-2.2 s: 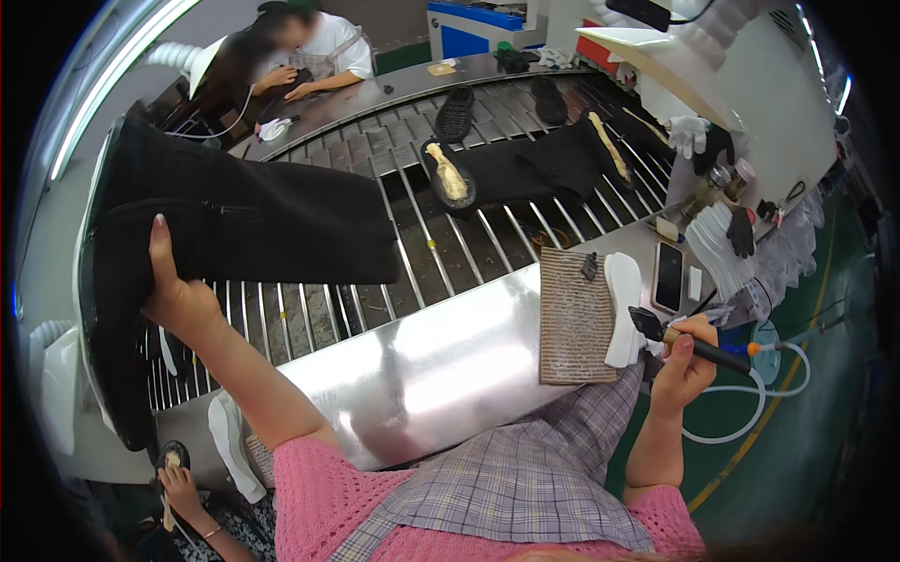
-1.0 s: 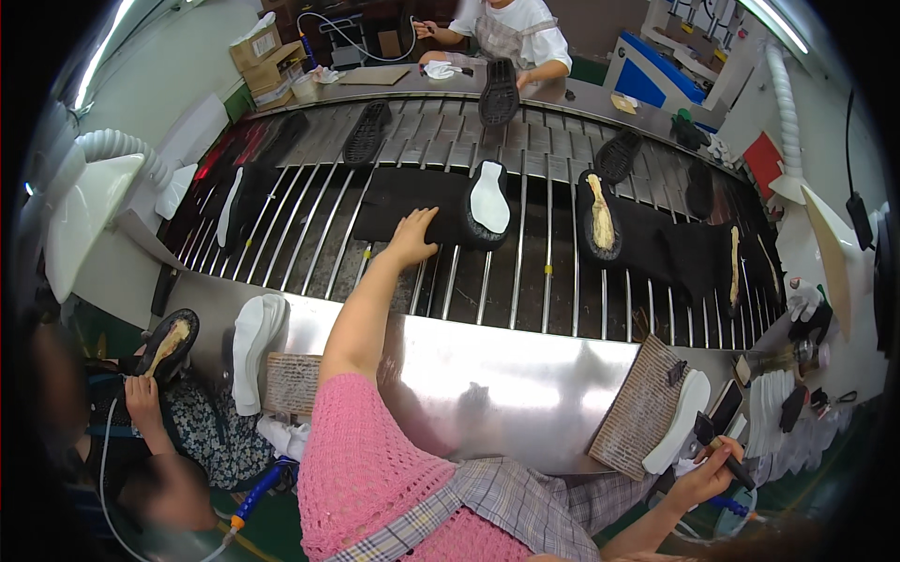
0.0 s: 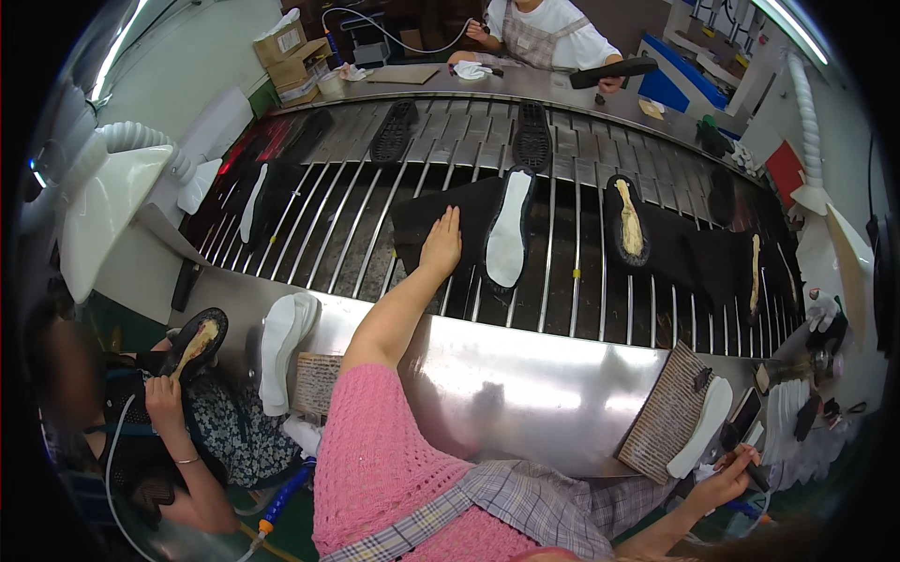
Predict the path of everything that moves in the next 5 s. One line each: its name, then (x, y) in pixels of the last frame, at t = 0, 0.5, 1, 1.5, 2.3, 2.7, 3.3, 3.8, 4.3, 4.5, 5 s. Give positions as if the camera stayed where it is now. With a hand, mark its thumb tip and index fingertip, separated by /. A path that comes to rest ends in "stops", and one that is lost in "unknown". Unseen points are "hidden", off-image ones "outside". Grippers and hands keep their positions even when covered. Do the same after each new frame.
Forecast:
black glue brush with hose: (745, 459) (742, 490) (722, 470) (711, 466) (709, 466) (709, 469) (714, 471) (738, 488) (714, 483) (723, 479) (736, 496)
small black bristle piece: (702, 378) (702, 378) (702, 378) (702, 378) (687, 380) (686, 378) (714, 372) (725, 403) (719, 408) (717, 409) (731, 432)
left hand: (456, 233)/(449, 210) (449, 216)/(457, 216) (484, 145)/(481, 135) (699, 368)/(707, 352) (693, 372)/(698, 361) (686, 378)/(688, 361) (716, 352)/(715, 352) (717, 380)/(716, 395) (710, 390)/(707, 400) (705, 394)/(703, 404) (710, 422)/(723, 420)
right hand: (753, 453)/(740, 448) (750, 480)/(739, 474) (723, 456)/(722, 451) (710, 455)/(711, 449) (710, 455)/(710, 448) (710, 458)/(710, 452) (715, 463)/(713, 454) (742, 481)/(744, 471) (713, 473)/(726, 471) (720, 471)/(732, 467) (744, 491)/(741, 485)

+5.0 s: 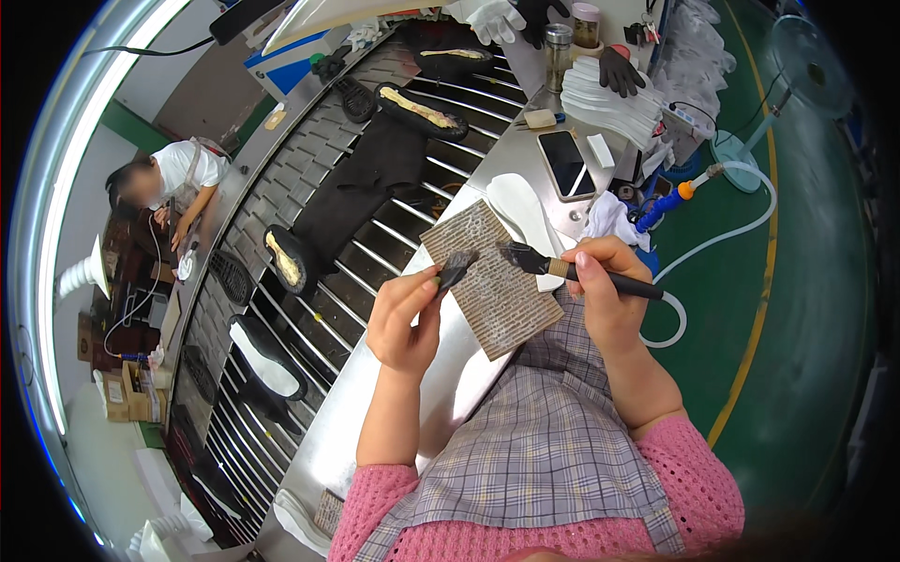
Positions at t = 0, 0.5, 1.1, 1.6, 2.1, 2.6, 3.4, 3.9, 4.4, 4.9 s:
black glue brush with hose: (577, 271) (576, 280) (579, 236) (553, 247) (574, 251) (542, 272) (578, 254) (566, 239) (555, 212) (573, 203)
small black bristle piece: (456, 268) (467, 286) (463, 278) (121, 66) hidden (434, 118) (198, 17) hidden hidden hidden
left hand: (439, 284)/(428, 279) (444, 293)/(448, 305) (430, 289)/(435, 295) (175, 129)/(134, 129) unknown
right hand: (575, 259)/(566, 258) (565, 262)/(556, 267) (568, 223)/(563, 233) (541, 236)/(538, 240) (560, 240)/(556, 243) (535, 267)/(531, 266) (567, 247)/(566, 251) (554, 231)/(553, 237) (543, 205)/(541, 209) (559, 196)/(557, 199)

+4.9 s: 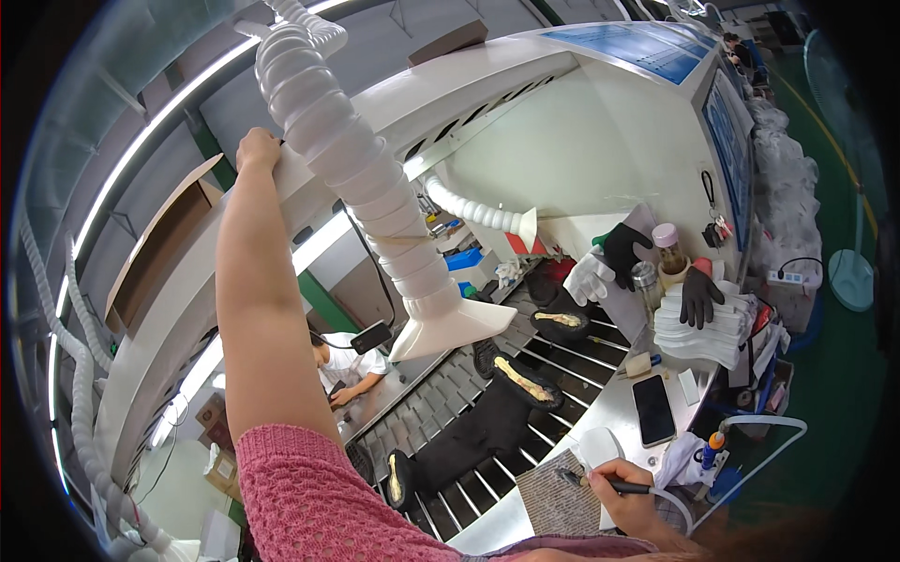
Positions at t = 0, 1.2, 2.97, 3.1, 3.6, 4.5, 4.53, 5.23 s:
black glue brush with hose: (605, 483) (582, 510) (629, 492) (639, 482) (638, 472) stops
ribbed cardboard pad: (558, 497) (558, 497) (611, 415) (641, 390) stops
tall black boot with yellow-striped bottom: (510, 399) (510, 399) (510, 399) (510, 399) (507, 396) (503, 391) (504, 391) (455, 484)
left hand: (276, 140)/(271, 140) (381, 459)/(391, 435) (586, 418)/(589, 411) (616, 391)/(611, 382) (564, 412)/(562, 383) (500, 378)/(480, 386) (501, 375)/(483, 390) (488, 483)/(470, 467)
right hand: (590, 479)/(591, 480) (571, 507)/(573, 505) (612, 500)/(618, 478) (626, 490)/(630, 469) (628, 474)/(627, 461) (627, 474)/(627, 458) (627, 474)/(627, 456) (616, 476)/(619, 468)

